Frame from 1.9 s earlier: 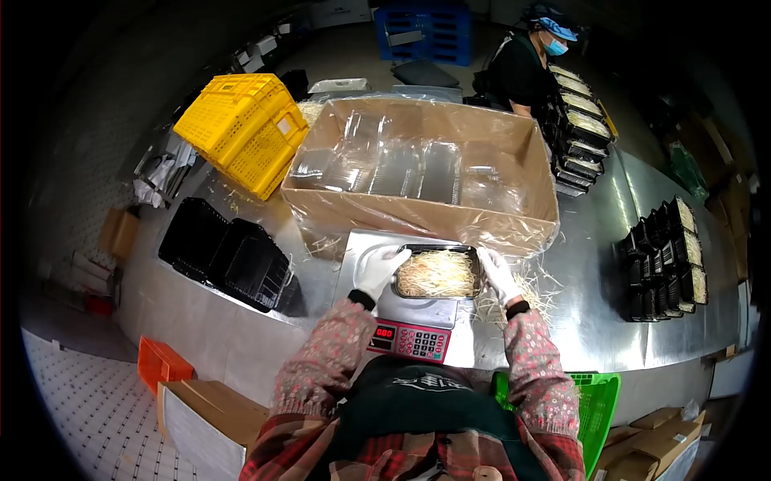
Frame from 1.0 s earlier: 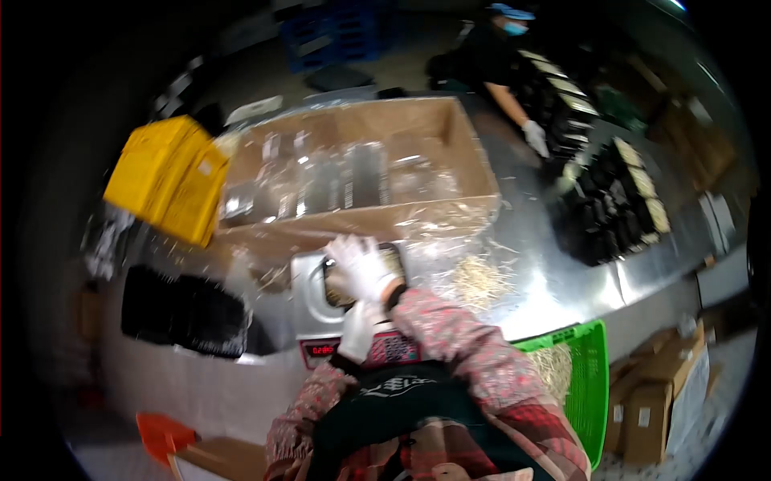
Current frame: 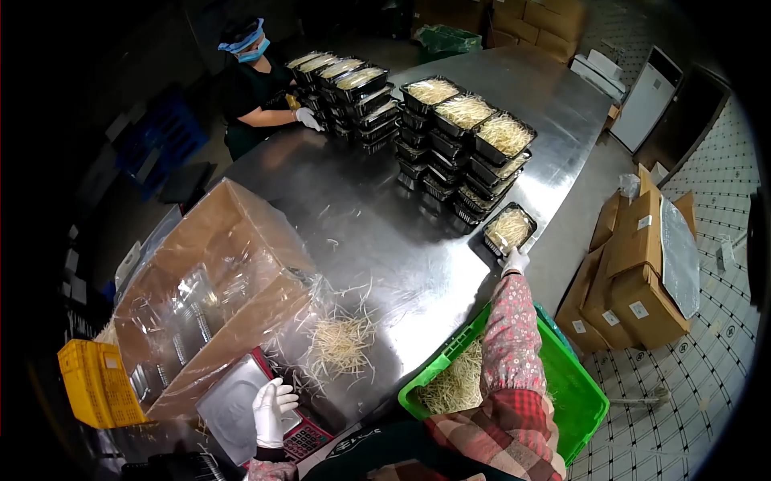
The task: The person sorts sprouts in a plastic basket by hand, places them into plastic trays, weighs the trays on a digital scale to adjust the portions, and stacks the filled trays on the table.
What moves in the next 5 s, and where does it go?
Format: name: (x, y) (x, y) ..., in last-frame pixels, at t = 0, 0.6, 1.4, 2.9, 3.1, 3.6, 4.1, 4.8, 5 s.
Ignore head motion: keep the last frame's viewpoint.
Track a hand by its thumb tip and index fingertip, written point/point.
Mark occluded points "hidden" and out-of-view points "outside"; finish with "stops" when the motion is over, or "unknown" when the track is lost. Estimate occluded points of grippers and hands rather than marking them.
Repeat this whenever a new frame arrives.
black plastic tray: hidden hidden (192, 477) (339, 326) stops
left hand: (268, 385)/(278, 381) (174, 461)/(150, 474) (172, 477)/(170, 479) (455, 406)/(488, 375) (452, 409)/(484, 392) (454, 400)/(472, 395) (456, 409)/(467, 390) (451, 386)/(440, 380) (451, 382)/(437, 378)
right hand: (512, 244)/(513, 243) (474, 274)/(482, 259) (289, 441)/(280, 435) (485, 423)/(511, 392) (471, 426)/(494, 393) (490, 417)/(490, 405) (524, 394)/(533, 402) (554, 397)/(554, 394) (530, 389)/(539, 373)

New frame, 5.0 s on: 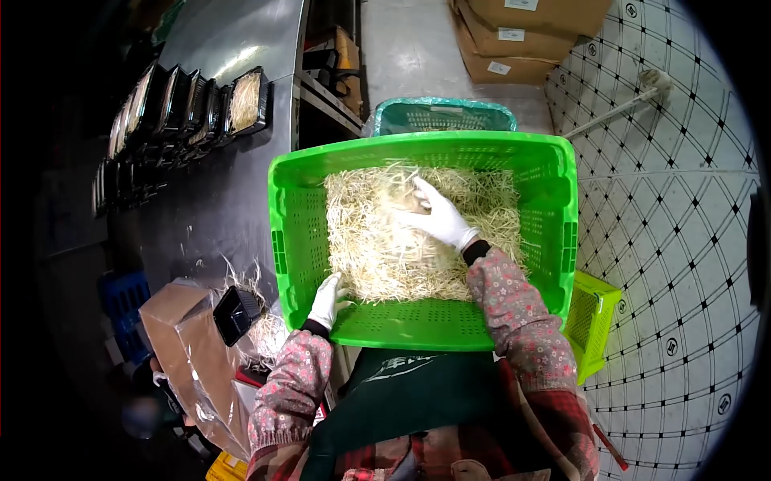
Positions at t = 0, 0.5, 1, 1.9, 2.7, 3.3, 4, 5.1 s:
large handful of pale sprouts: hidden hidden hidden hidden (356, 211) (386, 256) (386, 220) (399, 218)
left hand: (337, 273)/(338, 273) (333, 272)/(336, 275) (352, 241)/(338, 261) (346, 232)/(336, 230) (350, 207)/(335, 191) (387, 275)/(371, 235) (364, 258)/(376, 230) (248, 322)/(237, 310)
right hand: (403, 217)/(415, 181) (461, 248)/(464, 222) (394, 228)/(421, 194) (422, 208)/(445, 194) (358, 200)/(360, 173) (409, 265)/(396, 225) (399, 232)/(407, 189) (400, 232)/(408, 188)

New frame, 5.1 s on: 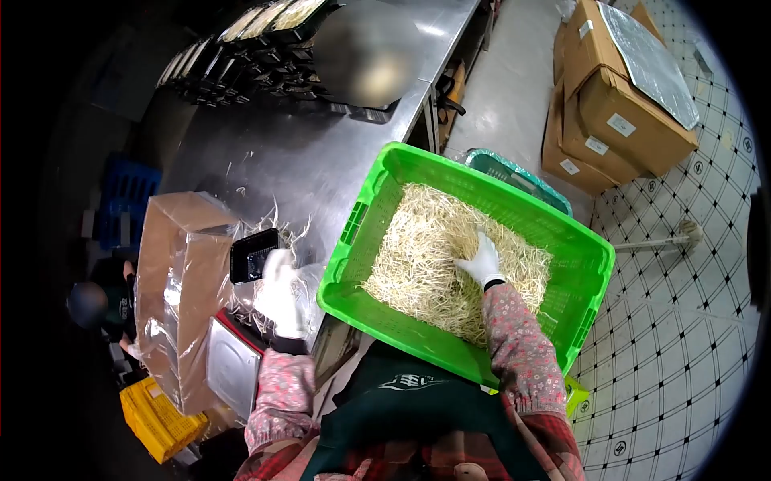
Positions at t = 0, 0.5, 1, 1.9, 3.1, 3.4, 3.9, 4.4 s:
black plastic tray: (255, 256) (260, 253) (205, 314) (215, 370) (220, 364) stops
large handful of pale sprouts: (465, 249) (476, 259) (262, 307) (203, 380) (190, 394) (190, 394) (209, 376) (208, 369)
left hand: (298, 269)/(290, 252) (240, 263)/(245, 267) (198, 312)/(180, 310) (218, 375)/(203, 368) (210, 382)/(188, 376) (207, 393)/(196, 386) (219, 374)/(206, 365) (215, 372)/(199, 362)
right hand: (456, 261)/(479, 229) (466, 264)/(481, 240) (300, 311)/(282, 267) (222, 383)/(199, 366) (175, 346)/(175, 338) (204, 368)/(195, 359) (218, 371)/(208, 357) (203, 360)/(190, 340)

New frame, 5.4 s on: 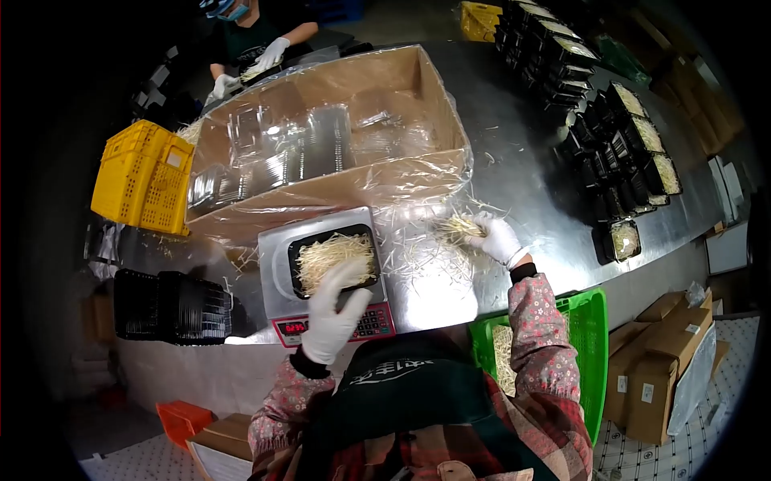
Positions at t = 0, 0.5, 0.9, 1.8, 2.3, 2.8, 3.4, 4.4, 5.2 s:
small bunch of pale sprouts: (459, 228) (467, 246) (493, 225) (491, 225) (445, 252) (452, 238) (337, 258) hidden hidden
left hand: (369, 295)/(366, 264) (453, 258)/(457, 227) (451, 265)/(456, 255) (439, 263)/(444, 254) (425, 326)/(429, 307) (350, 361)/(360, 347) (315, 275)/(307, 249) (340, 265)/(336, 246) (278, 286)/(276, 269)
right hand: (465, 244)/(468, 217) (481, 264)/(485, 224) (497, 234)/(497, 226) (493, 239)/(494, 233) (452, 262)/(459, 245) (455, 247)/(461, 237) (333, 270)/(327, 249) (318, 272)/(331, 230) (385, 146)/(386, 140)

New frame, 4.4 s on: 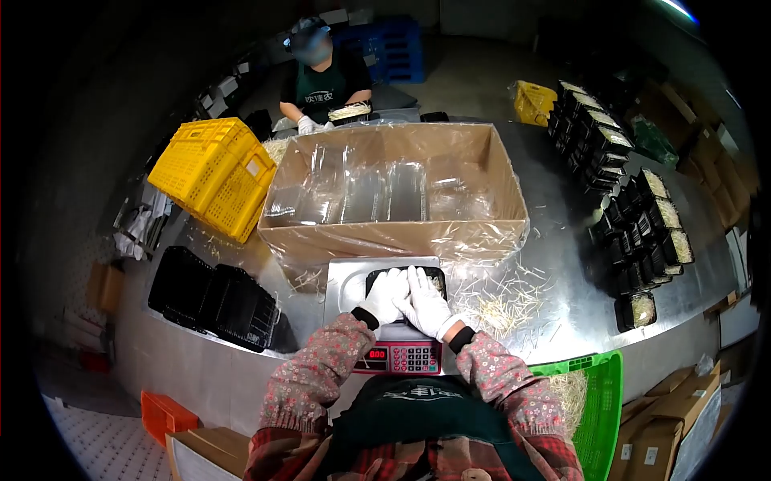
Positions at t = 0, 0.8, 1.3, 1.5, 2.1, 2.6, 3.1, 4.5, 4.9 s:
black plastic tray: (406, 292) (406, 292) (406, 292) (406, 292) (405, 296) (406, 300) (404, 294) (649, 314) (648, 306)
clear plastic lid: hidden (451, 200) (401, 273) (405, 271) (405, 294) (406, 297) (404, 293) (651, 312) (652, 304)
large handful of pale sprouts: (407, 292) (404, 297) (404, 297) (404, 297) (404, 297) (405, 301) (403, 295) (651, 312) (652, 305)
left hand: (413, 300)/(412, 283) (366, 302)/(366, 288) (318, 242)/(359, 241) (354, 284)/(349, 254) (370, 274)/(369, 271) (373, 285)/(374, 283) (374, 314)/(372, 315) (466, 310)/(467, 287) (342, 276)/(322, 256)
right hand: (397, 300)/(413, 267) (462, 208)/(462, 203) (453, 263)/(442, 253) (458, 268)/(446, 238) (436, 268)/(440, 268) (439, 274)/(442, 278) (440, 309)/(445, 308) (651, 328)/(648, 327) (654, 321)/(646, 323)

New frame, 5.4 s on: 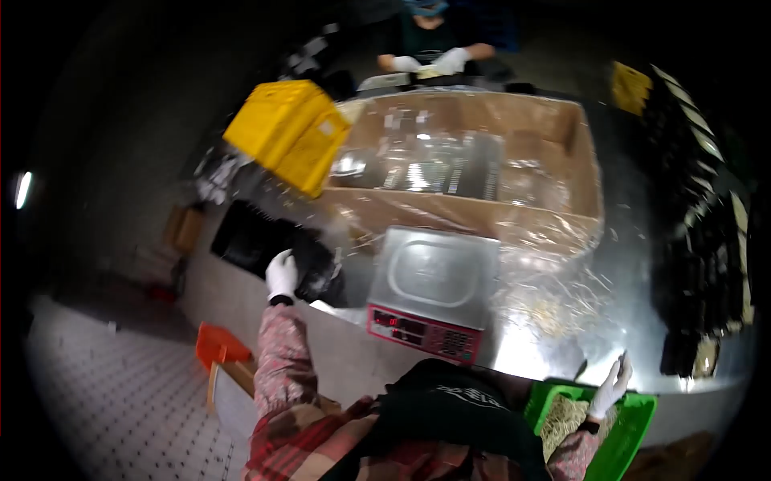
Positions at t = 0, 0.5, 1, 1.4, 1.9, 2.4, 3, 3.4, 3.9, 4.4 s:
black plastic tray: (301, 261) (352, 190) (569, 305) stops
left hand: (290, 256)/(289, 250) (358, 230)/(353, 229) (567, 356)/(592, 347) (543, 469)/(560, 466) (551, 439)/(558, 431) (562, 433)/(567, 427) (583, 412)/(576, 399) (573, 440)/(571, 434) (582, 437)/(585, 431) (583, 423)/(593, 406)
right hand: (618, 365)/(625, 355) (537, 366)/(546, 356) (507, 473)/(514, 468) outside outside outside (560, 475)/outside (571, 450)/(569, 448) (571, 468)/(576, 461) (582, 460)/(583, 460)

